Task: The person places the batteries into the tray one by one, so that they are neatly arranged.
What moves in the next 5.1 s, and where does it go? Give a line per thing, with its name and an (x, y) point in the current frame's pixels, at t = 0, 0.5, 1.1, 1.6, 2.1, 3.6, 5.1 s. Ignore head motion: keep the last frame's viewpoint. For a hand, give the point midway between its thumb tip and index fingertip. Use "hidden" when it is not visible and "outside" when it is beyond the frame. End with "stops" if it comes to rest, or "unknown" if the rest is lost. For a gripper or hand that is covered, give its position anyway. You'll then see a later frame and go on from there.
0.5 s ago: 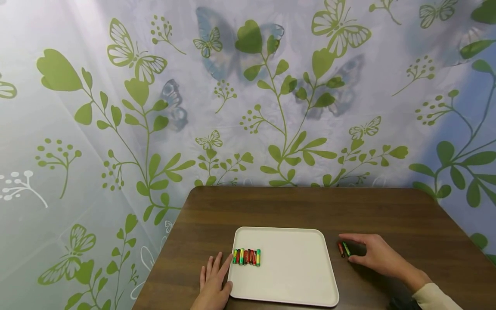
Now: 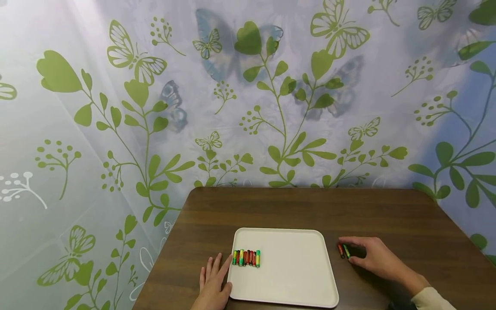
green and yellow battery: (346, 251) (345, 249) (324, 244) (305, 245) (289, 246) (263, 258) (262, 258)
right hand: (348, 251) (347, 249) (326, 244) (307, 245) (291, 247) (263, 260) (293, 248)

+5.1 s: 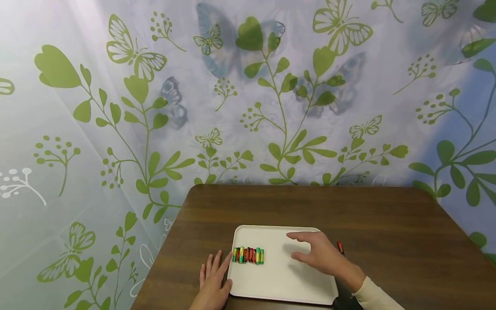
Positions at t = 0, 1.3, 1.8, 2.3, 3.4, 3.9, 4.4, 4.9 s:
red and black battery: (340, 248) (340, 248) (341, 247) (340, 248) (313, 242) (295, 243) (279, 251) (272, 252)
right hand: (293, 246) (343, 249) (343, 248) (340, 248) (315, 243) (297, 244) (281, 252) (273, 254)

